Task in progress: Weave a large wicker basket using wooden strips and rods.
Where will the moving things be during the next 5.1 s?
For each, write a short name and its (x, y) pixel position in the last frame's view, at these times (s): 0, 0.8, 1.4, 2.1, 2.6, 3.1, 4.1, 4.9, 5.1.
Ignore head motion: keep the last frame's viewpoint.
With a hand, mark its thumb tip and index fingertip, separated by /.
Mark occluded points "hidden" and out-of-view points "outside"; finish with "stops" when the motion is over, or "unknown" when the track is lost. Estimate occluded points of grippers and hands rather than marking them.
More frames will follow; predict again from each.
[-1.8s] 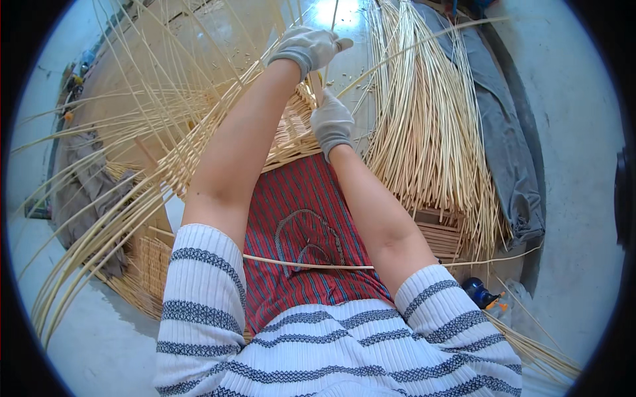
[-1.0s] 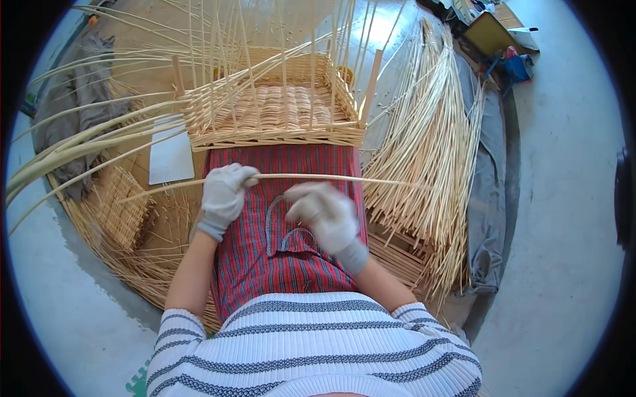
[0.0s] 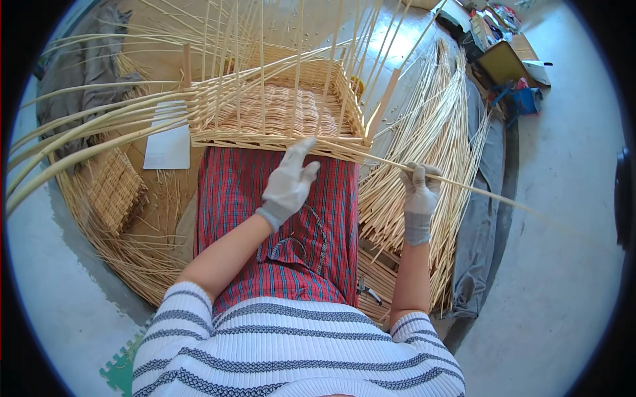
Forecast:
long wicker strand: (437, 179) (362, 64) (457, 140) (426, 147) (423, 144) (467, 154) stops
left hand: (318, 161)/(315, 143) (327, 131)/(322, 139) (333, 124)/(326, 133) (326, 150)/(329, 135) (322, 149)/(318, 138) (326, 244)/(327, 243) (328, 246)/(330, 243) (327, 239)/(327, 238) (331, 237)/(331, 237)
right hand: (420, 169)/(421, 167) (367, 59)/(369, 47) (421, 131)/(407, 134) (348, 119)/(351, 115) (339, 97)/(334, 99) (371, 201)/(383, 203) (377, 191)/(380, 195) (409, 208)/(410, 210) (414, 207)/(414, 211)

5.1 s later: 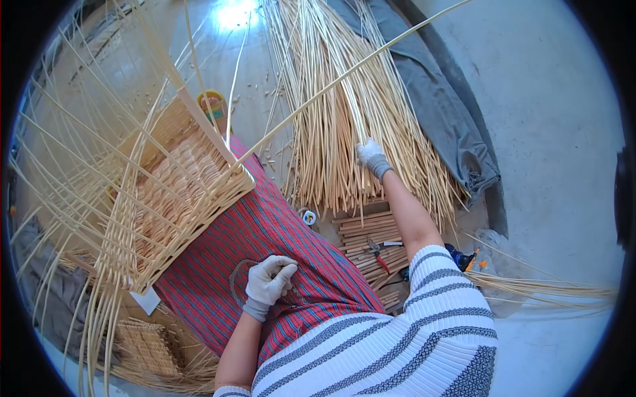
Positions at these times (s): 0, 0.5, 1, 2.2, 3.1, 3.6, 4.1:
rectangular wicker basket: (174, 189) (174, 189) (174, 189) (174, 189) (174, 189) (168, 193) (164, 197)
small bunch of wicker strands: (351, 99) (325, 139) (304, 183) (284, 245) (276, 265) stops
long wicker strand: hidden hidden hidden (342, 201) (326, 109) (195, 99) (262, 114)
left hand: (292, 267)/(293, 264) (336, 205)/(338, 203) (227, 349)/(225, 344) unknown
right hand: (356, 147)/(359, 149) (331, 251)/(319, 251) (268, 272)/(255, 274) (285, 282)/(280, 274) (275, 137)/(278, 133) (174, 125)/(183, 119) (256, 113)/(233, 131)

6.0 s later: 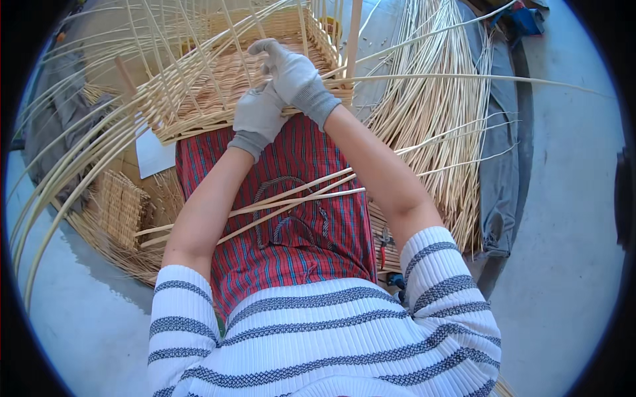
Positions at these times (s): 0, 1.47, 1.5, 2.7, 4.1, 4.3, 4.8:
small bunch of wicker strands: (313, 194) (325, 186) (326, 187) (340, 181) stops
long wicker strand: (417, 42) (459, 34) stops
small tape measure: hidden (366, 200) (370, 202) (183, 36) (231, 16) (231, 16) (236, 18)
left hand: (285, 107)/(284, 83) (303, 202)/(300, 187) (303, 201)/(300, 186) (130, 69)/(134, 53) (125, 61)/(133, 50) stops
right hand: (268, 62)/(255, 48) (364, 187)/(362, 190) (375, 187)/(370, 193) (241, 7)/(257, 9) (372, 8)/(369, 0) (370, 1)/outside (368, 8)/outside

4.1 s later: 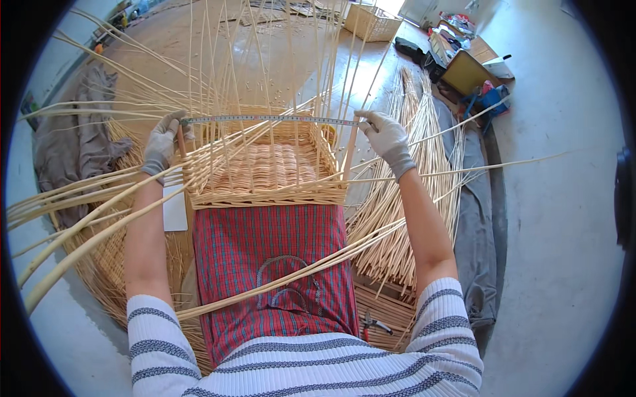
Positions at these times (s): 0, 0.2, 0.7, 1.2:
small tape measure: (268, 118) (268, 117) (271, 121) (315, 296)
left hand: (176, 119)/(183, 113) (175, 122)/(183, 113) (175, 119)/(180, 111) (302, 219)/(306, 193)
right hand: (364, 126)/(363, 119) (364, 120)/(359, 111) (362, 126)/(356, 113) (318, 266)/(304, 246)

